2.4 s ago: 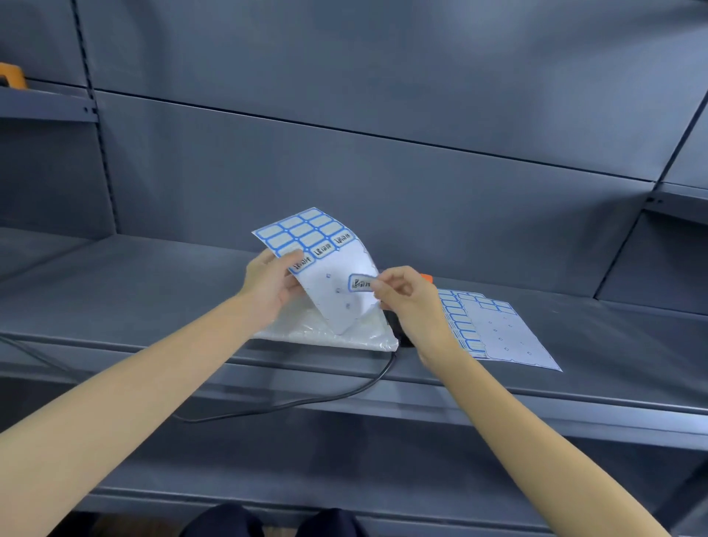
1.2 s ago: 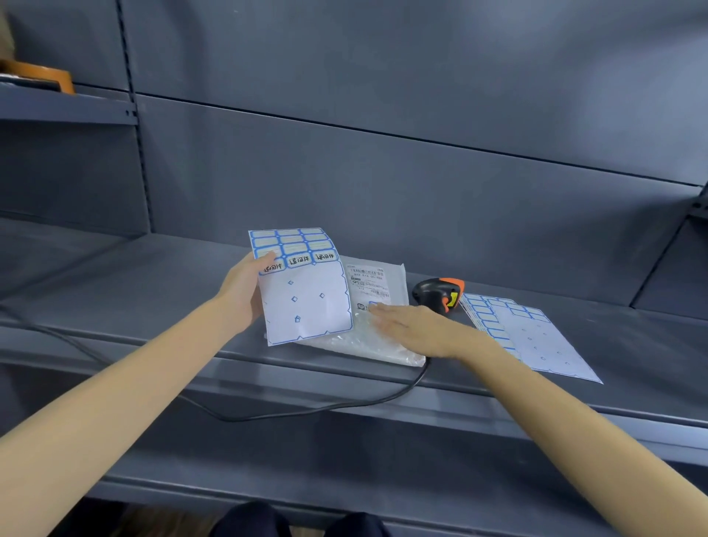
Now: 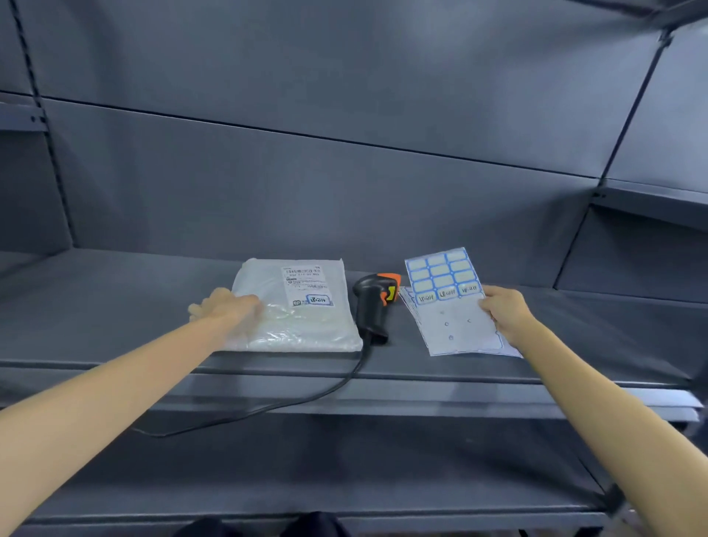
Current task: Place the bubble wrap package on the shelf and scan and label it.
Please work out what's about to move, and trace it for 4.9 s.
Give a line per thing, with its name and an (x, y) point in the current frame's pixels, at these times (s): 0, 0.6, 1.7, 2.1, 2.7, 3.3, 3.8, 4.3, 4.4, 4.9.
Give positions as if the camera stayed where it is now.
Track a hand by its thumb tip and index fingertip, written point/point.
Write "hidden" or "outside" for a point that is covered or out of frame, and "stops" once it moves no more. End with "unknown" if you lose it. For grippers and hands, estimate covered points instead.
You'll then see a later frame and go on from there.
large white bubble wrap package: (293, 306) (296, 298) (537, 338) (682, 486) outside outside outside outside outside outside
sheet of blue-bordered labels: (454, 302) (448, 321) stops
small blue-bordered handwritten sticker: (319, 299) (322, 298) (561, 338) outside outside outside outside hidden hidden hidden
small blue-bordered handwritten sticker: (469, 289) (463, 315) hidden hidden hidden hidden hidden hidden hidden hidden
left hand: (253, 306)/(235, 310) (259, 291)/(246, 281) (477, 323)/(481, 321) (612, 445)/(614, 431) outside outside outside outside outside (410, 527)/(403, 484)
right hand: (486, 313)/(464, 298) (476, 324)/(473, 301) (683, 391)/(686, 375) outside outside outside outside outside outside outside/(522, 529)

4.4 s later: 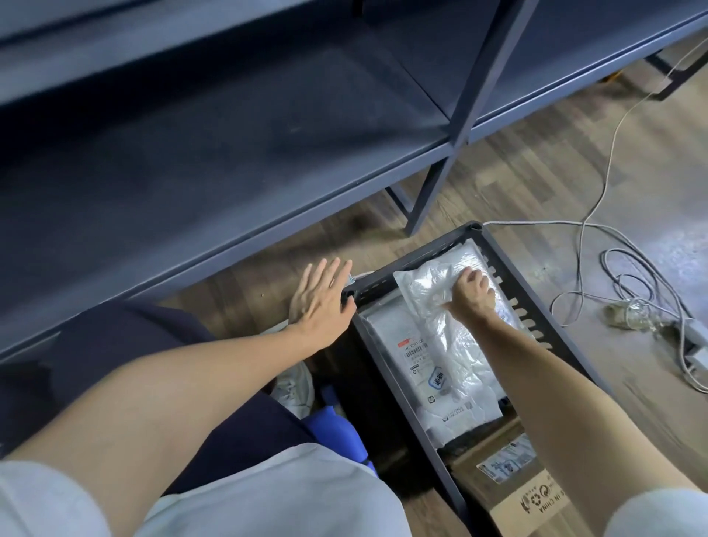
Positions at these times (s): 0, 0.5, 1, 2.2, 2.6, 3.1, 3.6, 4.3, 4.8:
large white bubble wrap package: (451, 318) (462, 276) (462, 276) hidden hidden hidden hidden hidden hidden
left hand: (351, 290)/(345, 253) (207, 266)/(186, 225) outside outside outside outside outside unknown
right hand: (441, 307)/(469, 270) (347, 241)/(352, 201) outside/(10, 225) outside outside outside outside unknown

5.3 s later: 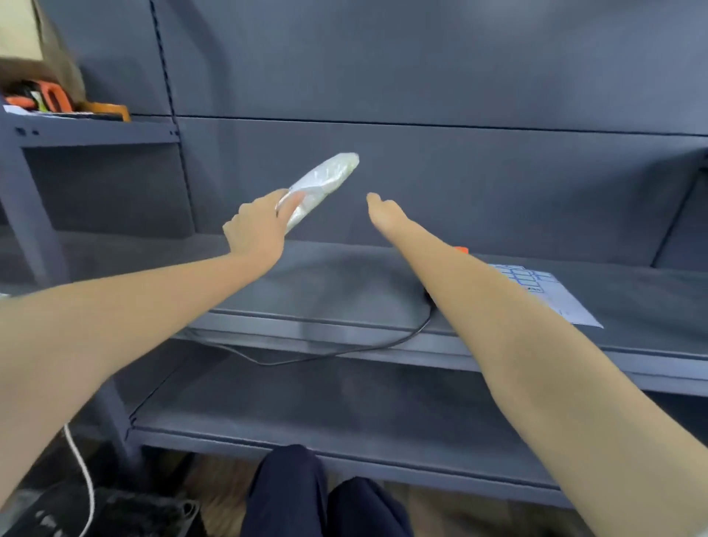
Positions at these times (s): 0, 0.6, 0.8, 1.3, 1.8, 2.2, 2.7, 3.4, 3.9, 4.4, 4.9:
small white bubble wrap package: (313, 190) (352, 228) (360, 202) (330, 211) (347, 227) (346, 227) (344, 229) (345, 228) (345, 229) (345, 229) (347, 263)
black and orange barcode scanner: (442, 273) (442, 273) (442, 273) (442, 273) (443, 257) (442, 252) (380, 227) (367, 209) (422, 235) stops
sheet of blue-bordered labels: (533, 290) (533, 290) (533, 290) (533, 290) (533, 290) (533, 290) (533, 290) (533, 290) (533, 290) (533, 290) (513, 287)
left hand: (296, 187)/(289, 201) (347, 274)/(319, 209) (330, 229)/(276, 238) (312, 219)/(298, 221) (327, 235)/(317, 233) (328, 234)/(317, 226) (327, 233)/(319, 229) (326, 234)/(319, 227) (327, 234)/(317, 229) (326, 234)/(314, 231) (323, 250)/(317, 246)
right hand: (371, 196)/(370, 214) (387, 220)/(388, 224) (393, 219)/(390, 216) (404, 227)/(431, 232) (422, 263)/(454, 265) (435, 271)/(463, 265) (376, 270)/(377, 270) (369, 265)/(368, 263) (426, 264)/(439, 265) (428, 269)/(446, 273) (529, 281)/(535, 285)

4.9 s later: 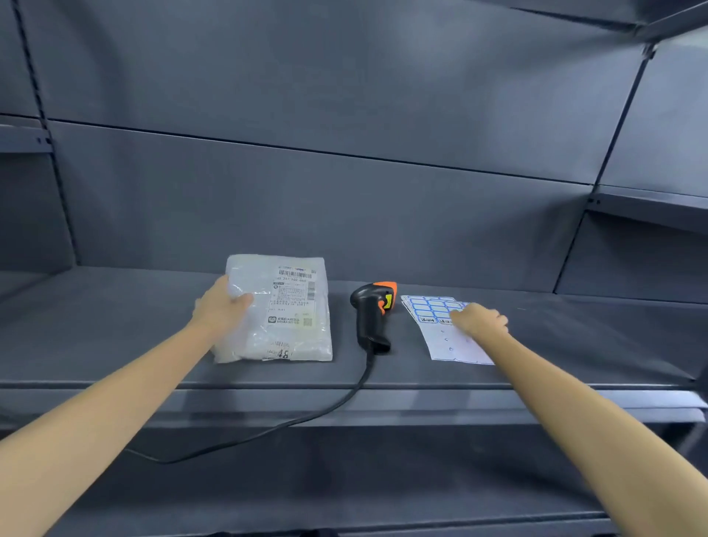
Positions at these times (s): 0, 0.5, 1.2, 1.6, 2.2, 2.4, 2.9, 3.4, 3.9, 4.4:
small white bubble wrap package: (275, 309) (283, 327) (240, 319) stops
sheet of blue-bordered labels: (449, 327) (462, 331) (333, 302) (311, 325) (309, 321) (301, 322) (251, 316) (190, 313) (186, 312) (294, 271)
small blue-bordered handwritten sticker: (470, 325) (475, 328) (353, 272) (341, 293) (341, 296) (334, 297) (338, 276) (304, 313) (293, 325) hidden
left hand: (246, 293)/(240, 286) (250, 306)/(233, 301) (324, 278)/(342, 280) (318, 305)/(318, 291) (318, 307)/(319, 290) (312, 310)/(310, 291) (260, 297)/(264, 283) (197, 298)/(201, 278) (192, 296)/(196, 275) (310, 251)/(307, 225)
right hand: (462, 318)/(467, 321) (469, 341)/(493, 338) (352, 299)/(357, 283) (334, 311)/(331, 285) (338, 297)/(334, 298) (333, 294)/(330, 296) (348, 275)/(343, 276) (297, 310)/(295, 315) (293, 343)/(292, 340) (342, 245)/(337, 254)

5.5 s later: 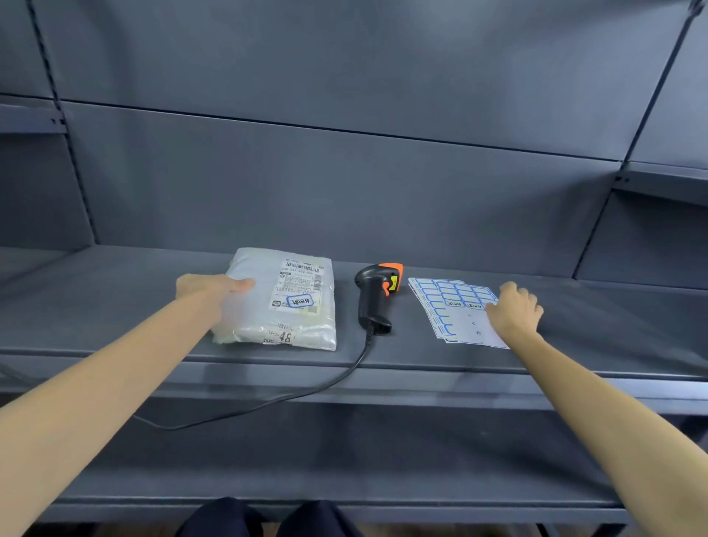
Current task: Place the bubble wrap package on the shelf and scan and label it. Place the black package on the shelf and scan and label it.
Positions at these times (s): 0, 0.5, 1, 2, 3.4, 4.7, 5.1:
small white bubble wrap package: (278, 299) (341, 257) (573, 337) outside outside hidden hidden
sheet of blue-bordered labels: (465, 311) (474, 327) stops
small blue-bordered handwritten sticker: (300, 300) (365, 263) (602, 356) outside outside hidden hidden
left hand: (255, 279)/(224, 287) (309, 236)/(293, 238) (519, 299)/(500, 290) outside outside outside outside
right hand: (497, 307)/(506, 297) (470, 285)/(483, 261) (687, 365)/outside outside outside outside/(87, 520) outside

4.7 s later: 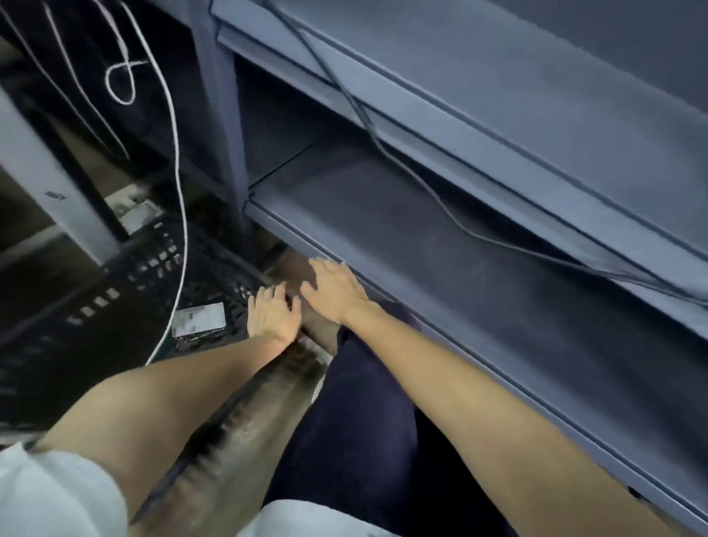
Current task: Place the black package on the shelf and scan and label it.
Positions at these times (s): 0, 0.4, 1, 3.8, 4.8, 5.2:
black package with white label: (200, 323) (200, 323) (200, 323) outside outside outside
left hand: (294, 296)/(282, 282) (209, 344)/(195, 351) (197, 340)/(174, 353) (630, 24)/(560, 39) outside outside/(707, 92)
right hand: (306, 281)/(314, 257) (238, 311)/(240, 296) (231, 325)/(230, 314) outside outside outside

